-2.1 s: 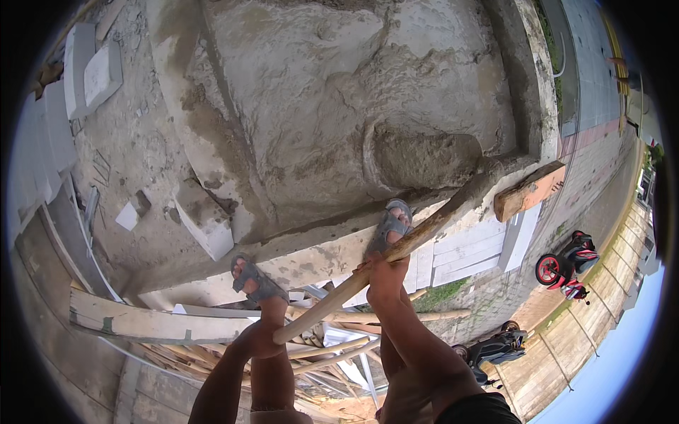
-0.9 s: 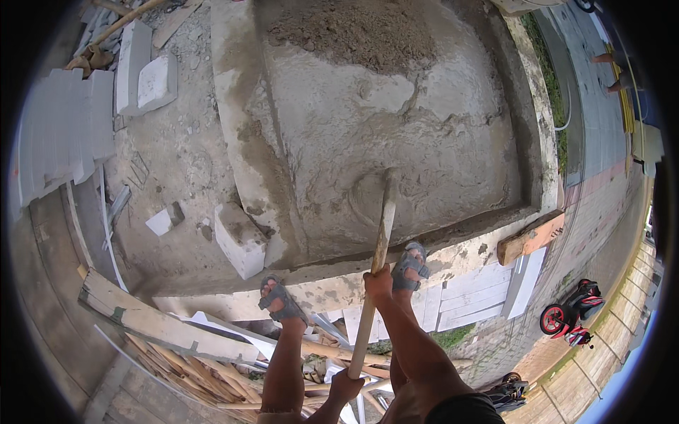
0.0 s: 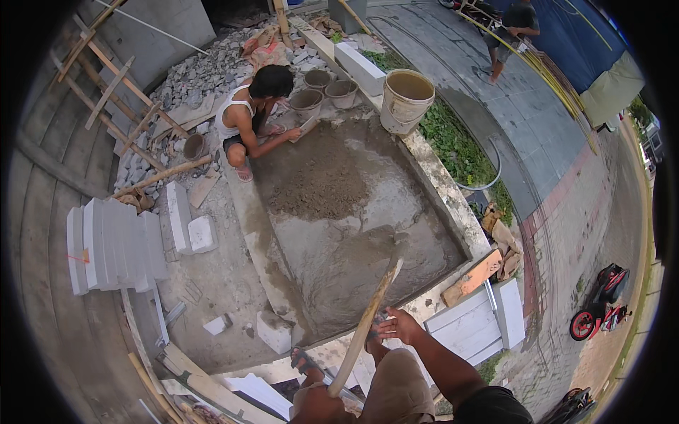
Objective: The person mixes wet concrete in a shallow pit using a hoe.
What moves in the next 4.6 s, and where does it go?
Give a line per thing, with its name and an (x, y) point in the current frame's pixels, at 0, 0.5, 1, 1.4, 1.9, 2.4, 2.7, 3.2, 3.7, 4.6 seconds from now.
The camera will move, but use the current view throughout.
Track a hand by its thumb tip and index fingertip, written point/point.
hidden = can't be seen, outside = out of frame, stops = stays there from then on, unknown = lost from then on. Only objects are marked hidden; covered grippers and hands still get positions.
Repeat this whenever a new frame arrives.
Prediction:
hoe with a wooden handle: (371, 310) (303, 358) (274, 379) (278, 375) (331, 327) (411, 263) (432, 237) (456, 203) (477, 205) (505, 200)
left hand: (332, 395)/(326, 390) (304, 388)/(299, 390) (265, 401)/(267, 399) (271, 398)/(272, 397) (327, 344)/(318, 345) (406, 287)/(401, 286) (433, 259)/(428, 256) (470, 224)/(466, 225) (498, 210)/(498, 214) (527, 194)/(530, 196)
right hand: (388, 311)/(386, 315) (522, 410)/(523, 409) (455, 393)/(459, 393) (464, 401)/(466, 401) (494, 390)/(493, 391) (559, 319)/(558, 321) (583, 251)/(583, 252) (555, 184)/(554, 185) (518, 122)/(518, 123) (448, 75)/(448, 76)

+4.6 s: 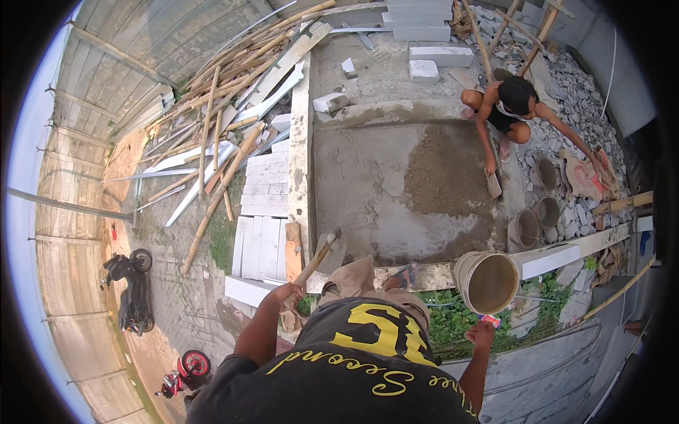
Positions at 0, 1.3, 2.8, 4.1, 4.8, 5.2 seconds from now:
hoe with a wooden handle: (312, 266) (241, 297) (247, 87) (397, 95) (401, 170) (411, 170)
left hand: (302, 295)/(298, 295) (238, 314)/(237, 316) (225, 97)/(224, 98) (394, 49)/(400, 54) (410, 123)/(416, 129) (421, 130)/(424, 134)
right hand: (480, 322)/(480, 323) (429, 240)/(431, 249) (307, 150)/(309, 155) (404, 88)/(401, 86) (412, 155)/(403, 161) (417, 159)/(408, 165)

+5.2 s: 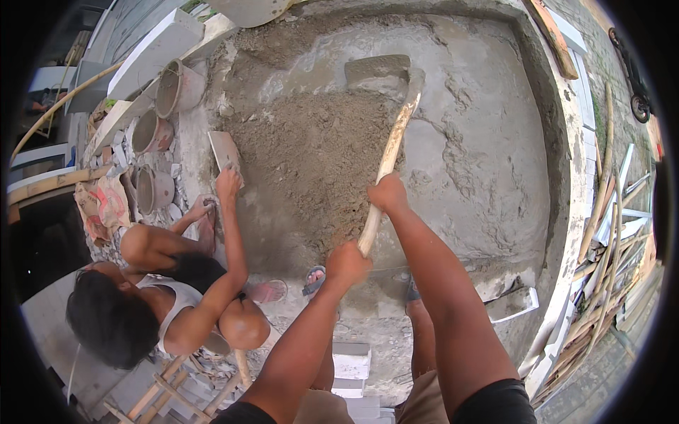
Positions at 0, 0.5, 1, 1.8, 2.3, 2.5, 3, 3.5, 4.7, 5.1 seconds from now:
hoe with a wooden handle: (388, 159) (357, 196) (415, 123) (350, 199) (362, 233) (412, 181) (411, 150) (347, 243) (395, 138) (359, 206)
left hand: (363, 258)/(355, 249) (342, 341)/(335, 331) (406, 239)/(403, 228) (354, 367)/(349, 365) (367, 387)/(363, 385) (380, 347)/(378, 335) (398, 297)/(396, 284) (349, 406)/(344, 396) (347, 231)/(343, 221) (317, 343)/(309, 331)
right hand: (372, 190)/(392, 178) (340, 230)/(356, 222) (416, 119)/(432, 117) (325, 239)/(343, 221) (346, 268)/(362, 256) (395, 209)/(410, 200) (409, 160)/(423, 158) (323, 288)/(341, 274) (378, 157)/(392, 155) (350, 220)/(355, 220)

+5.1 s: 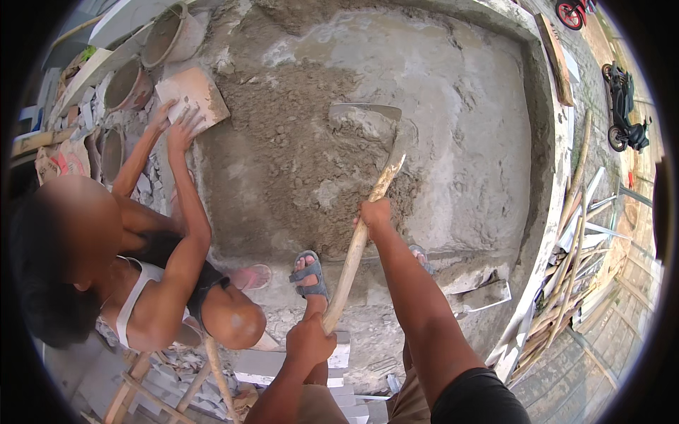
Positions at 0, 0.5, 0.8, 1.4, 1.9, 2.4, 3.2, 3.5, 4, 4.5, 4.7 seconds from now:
hoe with a wooden handle: (379, 191) (417, 219) (437, 195) (359, 283) (461, 226) (405, 258) (388, 251) (405, 220) (409, 210) (386, 253) (380, 167)
left hand: (334, 335)/(321, 322) (344, 377)/(332, 366) (374, 297)/(368, 283) (285, 402)/(271, 394) (434, 354)/(430, 349) (354, 384)/(351, 378) (319, 397)/(319, 385) (390, 360)/(385, 354) (393, 355)/(386, 351) (396, 392)/(390, 391) (395, 338)/(389, 336)
right hand: (361, 204)/(365, 204) (388, 245)/(406, 234) (427, 186)/(425, 188) (337, 295)/(350, 292) (452, 219)/(467, 206) (390, 266)/(405, 259) (360, 282)/(384, 264) (394, 229)/(407, 219) (393, 233)/(409, 217) (377, 289)/(393, 272) (369, 206)/(389, 184)

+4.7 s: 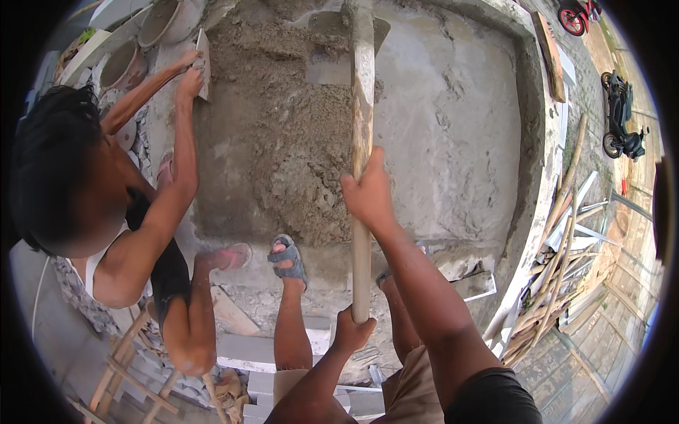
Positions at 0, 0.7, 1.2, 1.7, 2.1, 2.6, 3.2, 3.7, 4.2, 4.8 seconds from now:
hoe with a wooden handle: (362, 143) (382, 174) (374, 214) (412, 154) (351, 231) (440, 171) (365, 231) (341, 260) (363, 205) (354, 180)
left hand: (374, 320)/(368, 319) (382, 331)/(375, 329) (387, 364)/(381, 360) (362, 240)/(355, 222) (293, 359)/(281, 345) (403, 330)/(399, 316) (339, 376)/(337, 372) (272, 407)/(270, 402) (375, 353)/(371, 354) (372, 332)/(367, 334)
right hand: (348, 179)/(370, 159) (366, 199)/(385, 180) (365, 246)/(379, 232) (414, 130)/(414, 136) (336, 236)/(342, 237) (431, 178)/(447, 172) (355, 250)/(374, 236) (293, 311)/(320, 296) (351, 222)/(358, 215) (341, 204)/(348, 195)

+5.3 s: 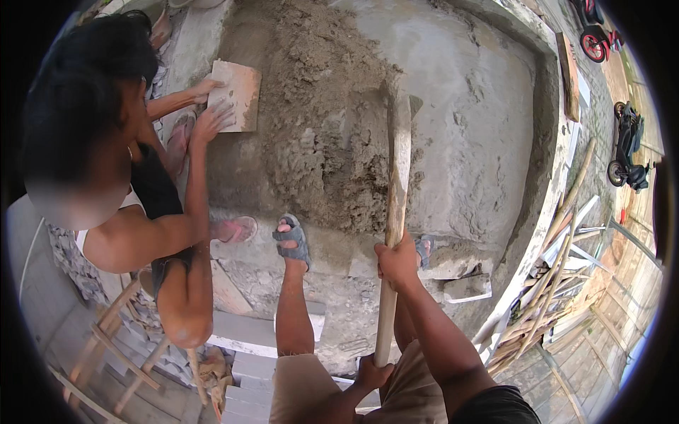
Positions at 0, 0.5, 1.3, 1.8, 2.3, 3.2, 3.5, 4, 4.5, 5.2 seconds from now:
hoe with a wooden handle: (396, 212) (374, 231) (395, 184) (412, 184) (432, 124) (392, 251) (472, 202) (370, 238) (376, 263) (413, 152)
left hand: (390, 363)/(383, 364) (384, 371)/(379, 372) (332, 292)/(323, 277) (314, 321)/(307, 313) (386, 200)/(380, 191) (276, 372)/(269, 360) (400, 319)/(389, 305) (294, 370)/(283, 356) (273, 373)/(267, 365) (384, 300)/(376, 292)
right hand: (380, 245)/(387, 230) (364, 259)/(370, 253) (390, 169)/(389, 172) (387, 183)/(406, 181) (414, 131)/(424, 134) (349, 263)/(372, 259) (457, 196)/(463, 202) (352, 245)/(364, 244) (317, 287)/(340, 279) (403, 155)/(418, 150)

